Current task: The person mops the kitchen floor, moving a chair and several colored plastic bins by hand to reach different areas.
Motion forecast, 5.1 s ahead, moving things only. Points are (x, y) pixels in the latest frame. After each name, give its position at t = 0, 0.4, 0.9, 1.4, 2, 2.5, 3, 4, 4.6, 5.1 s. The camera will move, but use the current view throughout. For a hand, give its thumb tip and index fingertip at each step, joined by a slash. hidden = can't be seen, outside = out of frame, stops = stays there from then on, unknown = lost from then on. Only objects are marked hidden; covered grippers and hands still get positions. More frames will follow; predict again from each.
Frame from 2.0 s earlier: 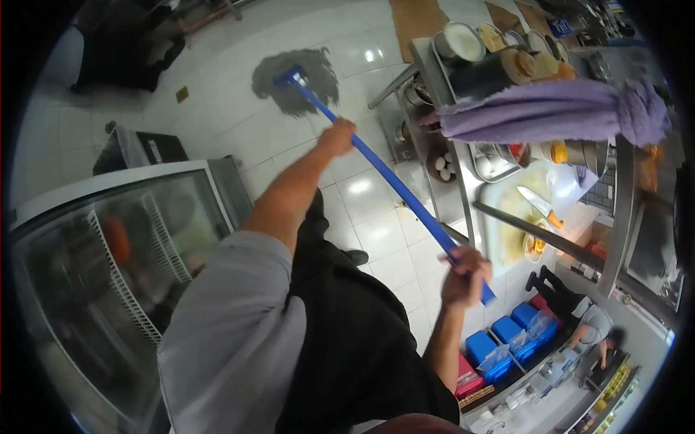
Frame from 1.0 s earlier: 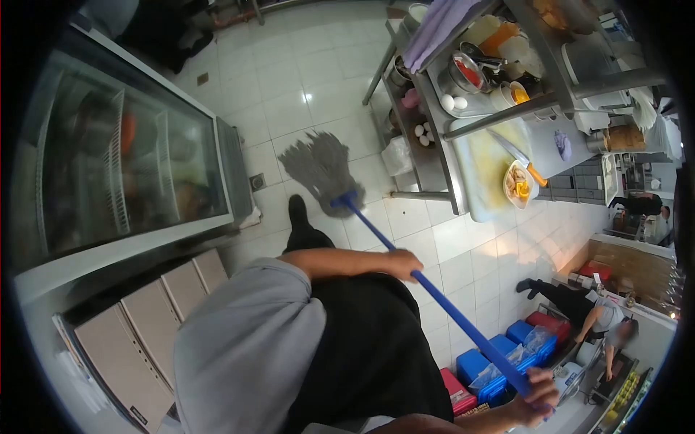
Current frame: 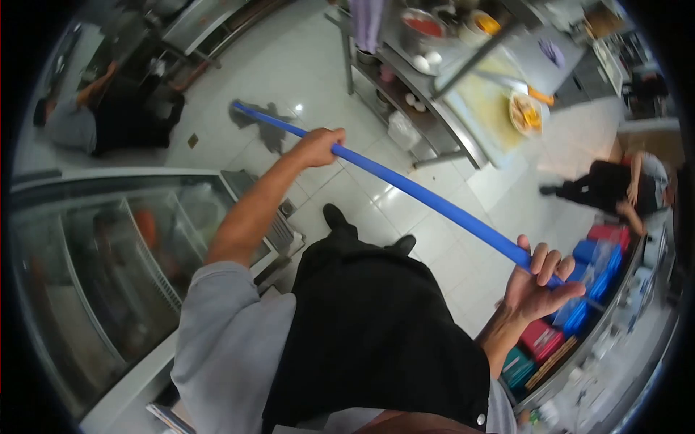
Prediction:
blue-handled string mop: (295, 131) (377, 167) (475, 272) (395, 160) (295, 118) (444, 234) (376, 215) (346, 294) (392, 285) (468, 235)
left hand: (337, 151)/(339, 145) (392, 198)/(394, 191) (486, 318)/(485, 310) (418, 197)/(421, 194) (323, 140)/(322, 129) (474, 250)/(469, 244) (418, 230)/(417, 226) (376, 226)/(370, 230) (370, 281)/(366, 281) (492, 225)/(488, 223)
right hand: (581, 286)/(558, 278) (551, 308)/(536, 312) (581, 422)/(569, 419) (546, 314)/(529, 314) (391, 189)/(392, 192) (625, 350)/(609, 341) (595, 327)/(580, 324) (599, 268)/(576, 251) (506, 266)/(510, 265) (663, 258)/(650, 258)

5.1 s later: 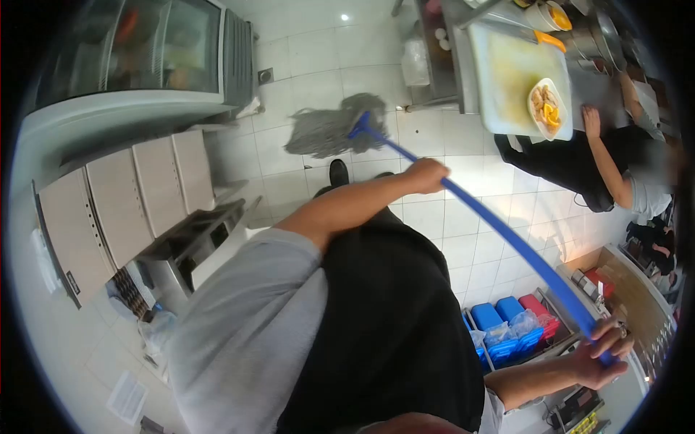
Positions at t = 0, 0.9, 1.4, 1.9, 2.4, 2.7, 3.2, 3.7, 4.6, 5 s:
blue-handled string mop: (404, 153) (257, 163) (375, 197) (506, 255) (434, 146) (387, 76) (408, 156) (485, 292) (317, 255) (397, 279)
left hand: (442, 185)/(439, 180) (258, 167)/(244, 159) (395, 192)/(382, 195) (511, 290)/(508, 281) (437, 177)/(439, 173) (403, 110)/(405, 94) (413, 172)/(416, 155) (487, 300)/(485, 293) (341, 228)/(338, 224) (402, 245)/(394, 247)
right hand: (627, 363)/(612, 349) (335, 165)/(328, 167) (520, 244)/(505, 245) (572, 390)/(563, 388) (518, 329)/(507, 324) (440, 183)/(439, 182) (468, 298)/(470, 299) (535, 420)/(528, 413) (501, 307)/(486, 307) (530, 322)/(517, 324)

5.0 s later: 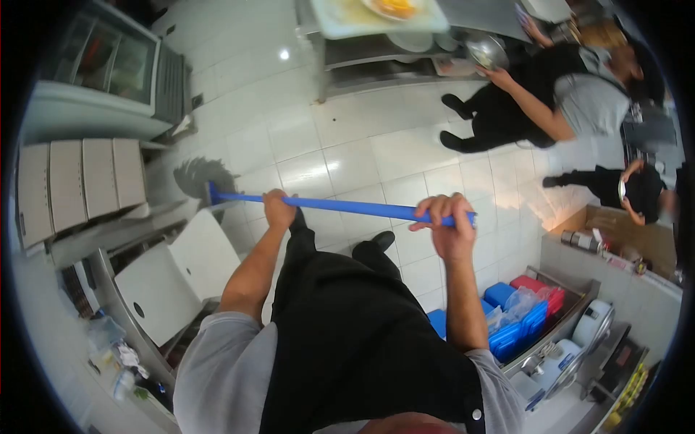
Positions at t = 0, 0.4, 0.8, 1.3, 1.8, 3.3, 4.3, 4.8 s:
blue-handled string mop: (256, 199) (451, 198) (458, 163) (452, 271) (460, 162) (426, 245) (391, 242) (405, 235)
white plastic chair: (177, 271) (177, 271) (177, 271) (177, 271) (177, 271) (177, 271) (191, 270) (201, 230)
left hand: (297, 197)/(286, 199) (456, 217)/(448, 215) (442, 193)/(446, 184) (451, 316)/(450, 309) (460, 194)/(460, 190) (461, 261)/(459, 253) (156, 329)/(156, 332) (151, 291)/(152, 294)
right hand: (465, 199)/(446, 215) (586, 322)/(571, 322) (506, 321)/(495, 318) outside (555, 329)/(540, 334) (595, 405)/(584, 397) unknown

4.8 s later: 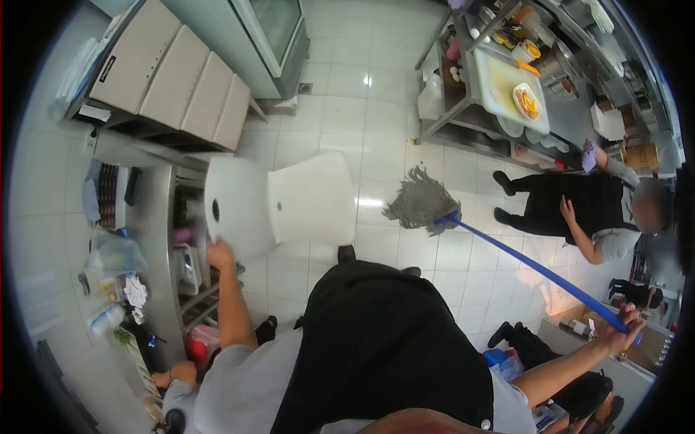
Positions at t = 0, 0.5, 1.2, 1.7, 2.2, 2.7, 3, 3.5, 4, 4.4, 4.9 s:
blue-handled string mop: (508, 251) (506, 253) (474, 247) (343, 232) (378, 283) (498, 324) (472, 315) (304, 289) (395, 295) (471, 295) (366, 255)
white plastic chair: (278, 205) (303, 117) (359, 157) stops
left hand: (217, 236)/(212, 241) (260, 114)/(243, 114) (502, 282)/(498, 275) (382, 237)/(371, 241) (374, 283)/(369, 277) (509, 347)/(506, 342) (495, 340)/(491, 334) (331, 288)/(326, 279) (419, 287)/(407, 287) (500, 319)/(496, 312) (400, 266)/(397, 261)
right hand: (641, 326)/(628, 326) (632, 348)/(616, 350) (615, 381)/(598, 377) (552, 269)/(533, 277) (492, 323)/(484, 326) (587, 410)/(578, 410) (588, 398)/(578, 402) (451, 324)/(439, 325) (540, 314)/(527, 319) (605, 360)/(599, 356) (529, 283)/(522, 284)

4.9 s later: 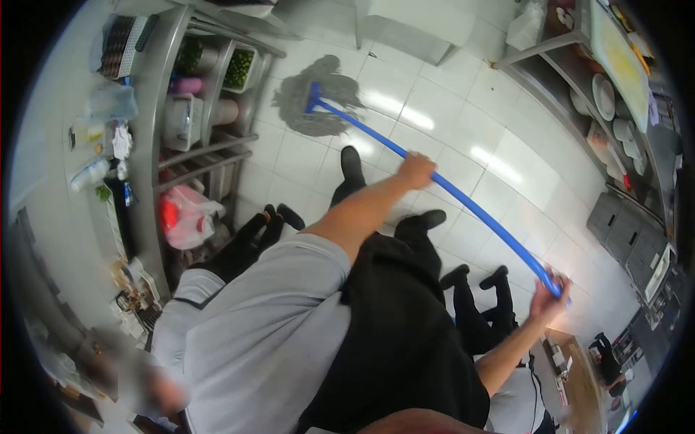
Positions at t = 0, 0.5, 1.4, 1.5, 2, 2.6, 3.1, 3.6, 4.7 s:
blue-handled string mop: (391, 145) (366, 119) (337, 93) (331, 89) (327, 118) (405, 104) (344, 118) (214, 183) (190, 183)
left hand: (429, 179)/(426, 171) (365, 163)/(357, 137) (341, 119)/(339, 111) (334, 114)/(333, 105) (343, 139)/(334, 130) (427, 130)/(419, 124) (410, 121)/(402, 121) (283, 155)/(281, 161) (249, 138)/(248, 139)
right hand: (568, 285)/(561, 280) (491, 185)/(479, 186) (457, 210)/(447, 208) (435, 199)/(425, 198) (494, 156)/(484, 163) (593, 245)/(575, 249) (661, 200)/(642, 219) outside/(327, 56) unknown

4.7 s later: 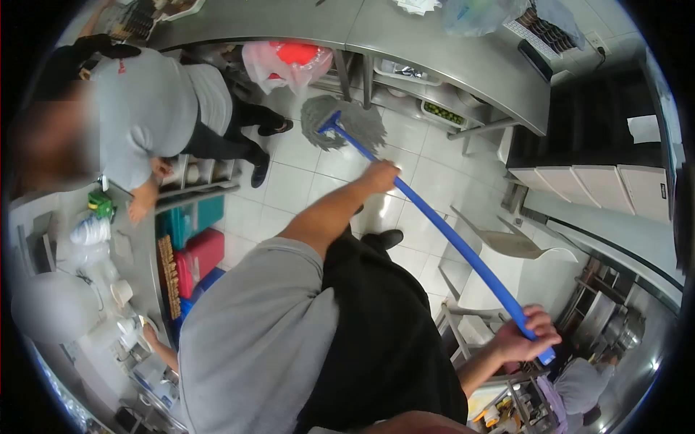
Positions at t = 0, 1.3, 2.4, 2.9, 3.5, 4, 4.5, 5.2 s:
blue-handled string mop: (367, 154) (321, 119) (446, 249) (274, 172) (446, 244) (441, 248) (319, 161) (343, 175)
left hand: (396, 184)/(394, 179) (346, 154)/(347, 149) (474, 290)/(472, 283) (306, 190)/(303, 177) (473, 273)/(470, 264) (468, 282)/(464, 278) (329, 181)/(325, 169) (345, 184)/(341, 175)
right hand: (559, 342)/(536, 337) (486, 230)/(467, 237) (592, 391)/(577, 399) (423, 248)/(406, 246) (588, 346)/(574, 341) (569, 365)/(560, 367) (401, 212)/(392, 211) (451, 188)/(443, 194)

